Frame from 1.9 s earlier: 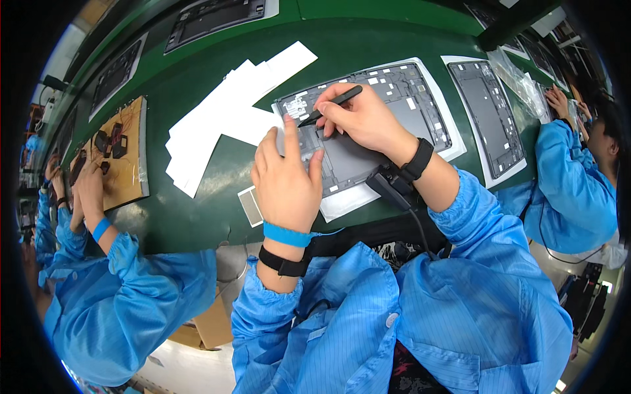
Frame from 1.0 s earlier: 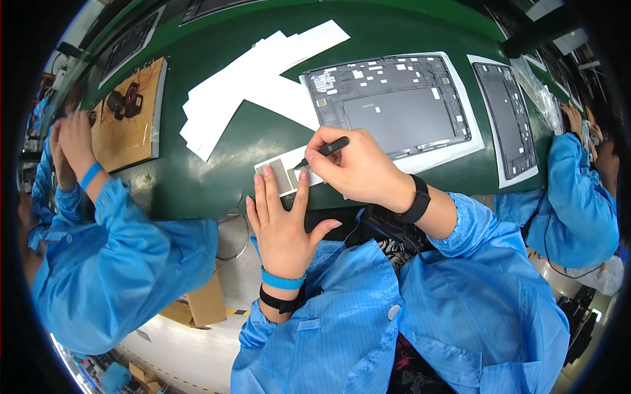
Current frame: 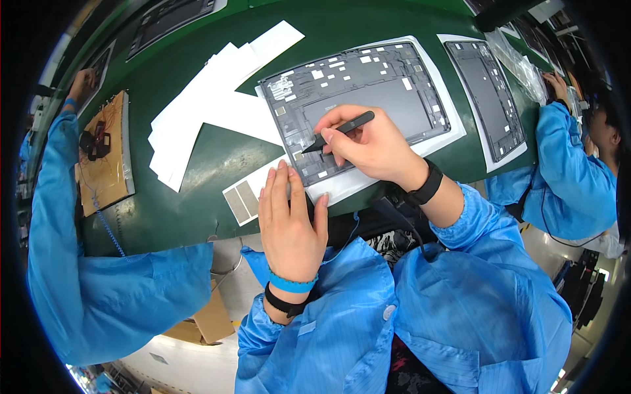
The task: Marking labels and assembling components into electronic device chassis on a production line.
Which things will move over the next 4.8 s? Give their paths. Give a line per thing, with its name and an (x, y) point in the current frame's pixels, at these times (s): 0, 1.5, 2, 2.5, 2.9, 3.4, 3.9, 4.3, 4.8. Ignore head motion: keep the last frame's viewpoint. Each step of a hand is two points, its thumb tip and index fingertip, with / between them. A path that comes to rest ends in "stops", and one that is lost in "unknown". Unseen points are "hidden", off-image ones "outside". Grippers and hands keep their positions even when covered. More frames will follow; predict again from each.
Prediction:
black tweezers: (338, 131) (292, 184) (383, 104) (464, 96) (457, 97) (458, 97) (462, 116) stops
gray tablet chassis on white foam sheet: (355, 108) (355, 108) (355, 108) (355, 108) (355, 108) (355, 108) (365, 101) (352, 97) outside
left hand: (319, 197)/(294, 169) (323, 225)/(286, 195) (316, 222)/(287, 187) (432, 177)/(432, 137) (423, 159)/(417, 119) (439, 147)/(429, 107) (336, 129)/(302, 110) (262, 126)/(263, 132) outside
right hand: (325, 133)/(318, 133) (279, 191)/(279, 187) (365, 103)/(350, 90) (458, 94)/(447, 92) (451, 98)/(443, 97) (450, 101)/(445, 100) (451, 130)/(449, 107) (447, 130)/(447, 112) (449, 132)/(450, 116)

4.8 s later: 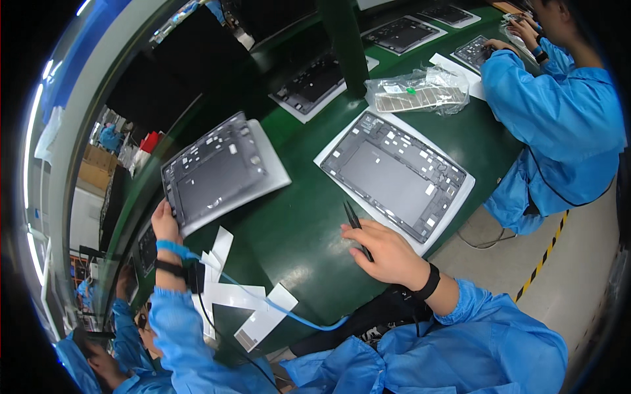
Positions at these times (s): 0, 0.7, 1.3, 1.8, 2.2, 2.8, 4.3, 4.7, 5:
black tweezers: (358, 230) (353, 225) (366, 239) (355, 238) (316, 281) (267, 328) (261, 284) (258, 317) (249, 323)
gray tablet chassis on white foam sheet: (212, 172) (145, 249) (145, 249) (145, 249) (145, 249) hidden hidden hidden hidden
gray tablet chassis on white foam sheet: (314, 84) (308, 83) (235, 153) (278, 284) (287, 279) (294, 273) stops
left hand: (169, 203)/(174, 196) (280, 115)/(278, 117) (183, 177)/(189, 175) (259, 320)/(249, 307) (278, 330)/(258, 319) (301, 347)/(272, 332) (280, 313)/(254, 301) (288, 347)/(259, 333) (291, 343)/(262, 332)
right hand: (354, 250)/(348, 236) (348, 252)/(342, 236) (356, 245)/(353, 226) (354, 254)/(337, 229) (367, 259)/(361, 250) (259, 333)/(261, 329) (252, 283)/(256, 284) (250, 322)/(254, 319) (245, 328)/(247, 324)

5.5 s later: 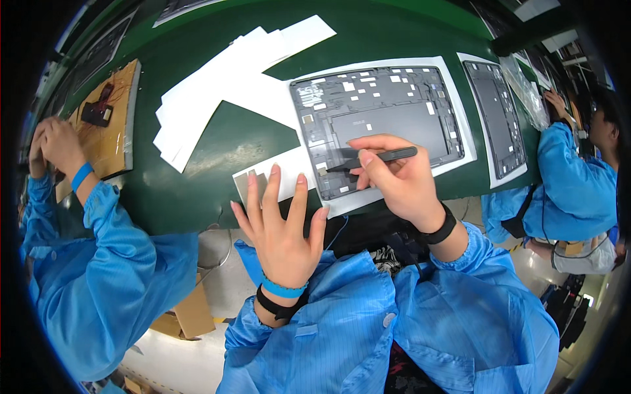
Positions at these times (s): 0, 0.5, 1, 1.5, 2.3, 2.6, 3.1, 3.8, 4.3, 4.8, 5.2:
black tweezers: (373, 159) (369, 160) (342, 157) (314, 149) (477, 132) (476, 132) (478, 133) (468, 147) (469, 148) (461, 145) (500, 165)
gray tablet chassis on white foam sheet: (380, 126) (380, 126) (380, 126) (380, 126) (380, 126) (380, 126) (380, 126) (395, 123) (339, 5) outside outside
left hand: (317, 210)/(300, 178) (329, 205)/(313, 172) (319, 217)/(285, 181) (312, 218)/(283, 184) (439, 181)/(440, 156) (437, 180)/(438, 153) (447, 174)/(447, 140) (281, 129)/(262, 136) outside outside (462, 57)/(446, 50)
right hand: (361, 155)/(349, 145) (358, 159)/(349, 153) (334, 151)/(328, 153) (302, 147)/(292, 135) (474, 130)/(470, 130) (471, 131)/(469, 133) (475, 133)/(472, 132) (461, 153)/(464, 136) (461, 155)/(466, 140) (449, 158)/(462, 137) (482, 169)/(501, 158)

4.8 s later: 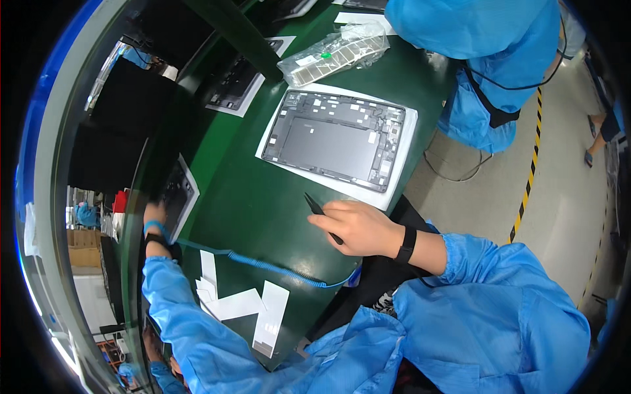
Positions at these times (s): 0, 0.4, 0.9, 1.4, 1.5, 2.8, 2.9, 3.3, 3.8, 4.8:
black tweezers: (323, 218) (374, 167) (336, 188) (300, 274) (277, 312) (286, 285) (286, 285) (283, 287) (267, 342) (255, 268)
gray tablet chassis on white foam sheet: (177, 195) (161, 350) (161, 350) (161, 350) (161, 350) (161, 350) (161, 350) (161, 350) hidden hidden
gray tablet chassis on white foam sheet: (335, 138) (330, 142) (276, 241) (281, 255) stops
white backing strip with gray adhesive pads: (270, 318) (270, 318) (271, 323) (272, 329) (272, 329) (270, 341) (270, 341) (270, 341) (270, 340) (266, 344)
left hand: (162, 202)/(161, 202) (263, 131)/(256, 139) (243, 294)/(252, 307) (297, 346)/(272, 341) (302, 342)/(275, 339) (305, 313)/(276, 310) (306, 313)/(277, 309) (316, 307)/(282, 305) (309, 340)/(282, 340) (290, 300)/(261, 297)
right hand: (332, 233)/(312, 221) (364, 197)/(365, 164) (346, 206)/(323, 191) (296, 270)/(284, 269) (270, 319)/(272, 317) (279, 289)/(281, 289) (279, 290)/(282, 290) (275, 290)/(281, 291) (263, 347)/(267, 344) (249, 272)/(248, 270)

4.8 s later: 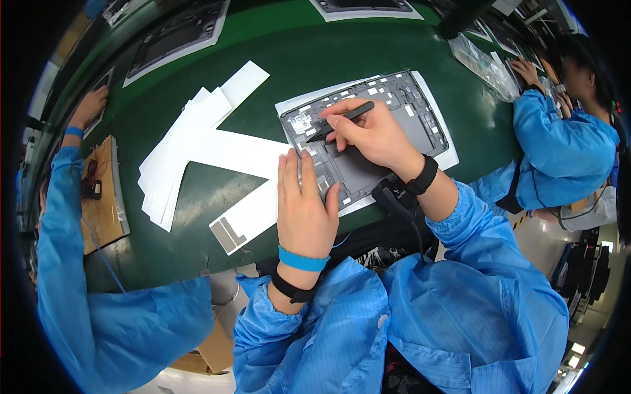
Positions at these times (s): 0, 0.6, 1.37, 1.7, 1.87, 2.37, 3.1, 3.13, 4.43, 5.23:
black tweezers: (340, 121) (338, 118) (278, 212) (266, 217) (266, 219) (421, 116) (450, 116) (450, 117) (438, 123) (435, 122)
gray tablet chassis on white foam sheet: (365, 138) (365, 138) (365, 138) (365, 138) (365, 138) (365, 138) (365, 138) (365, 138) (322, 98) (183, 45)
white backing strip with gray adhesive pads: (248, 217) (248, 217) (246, 215) (251, 212) (251, 213) (304, 190) stops
left hand: (332, 185)/(306, 155) (330, 184)/(305, 151) (291, 248)/(247, 224) (306, 253)/(257, 221) (306, 253)/(256, 222) (303, 231)/(268, 205) (423, 172)/(419, 137) (424, 172)/(419, 137) (231, 88)/(224, 81) (136, 60)/(137, 60)
right hand: (332, 118)/(322, 117) (328, 116)/(321, 118) (271, 213)/(272, 212) (257, 221)/(260, 219) (256, 223)/(261, 222) (417, 109)/(403, 103) (445, 118)/(439, 116) (447, 118)/(440, 116) (431, 134)/(427, 122) (428, 138)/(423, 125)

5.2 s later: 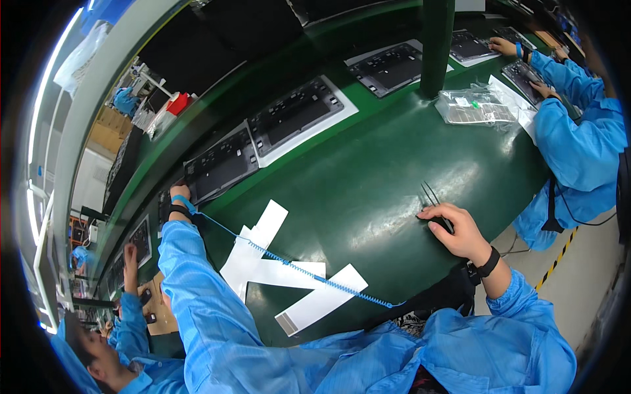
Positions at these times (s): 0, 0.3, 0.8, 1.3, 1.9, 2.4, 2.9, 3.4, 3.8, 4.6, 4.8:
black tweezers: (437, 208) (436, 214) (432, 213) (432, 212) (439, 186) (444, 163) (473, 201) (463, 221) (416, 249) (309, 295) (308, 296)
gray tablet chassis on white foam sheet: (221, 164) (203, 162) stops
gray tablet chassis on white foam sheet: (295, 114) (295, 114) (337, 92) (330, 99) (327, 126) (385, 224) (391, 256) (374, 265) (369, 264) stops
white backing strip with gray adhesive pads: (321, 300) (321, 300) (321, 300) (321, 300) (321, 300) (321, 300) (321, 300) (321, 300) (296, 319) (304, 317) (304, 317)
left hand: (184, 183)/(185, 182) (230, 154)/(222, 148) (297, 141)/(289, 132) (301, 133)/(296, 126) (294, 145)/(290, 142) (317, 253)/(288, 253) (331, 265)/(322, 266) (330, 300)/(313, 293) (344, 312)/(314, 296) (329, 327)/(312, 312) (330, 326)/(313, 311)
right hand: (433, 226)/(425, 216) (431, 231)/(424, 223) (429, 231)/(424, 223) (428, 229)/(423, 222) (406, 126)/(394, 136) (428, 169)/(429, 159) (461, 207)/(465, 202) (446, 224)/(450, 218) (452, 217)/(453, 202) (301, 301)/(303, 297) (299, 297)/(297, 292)

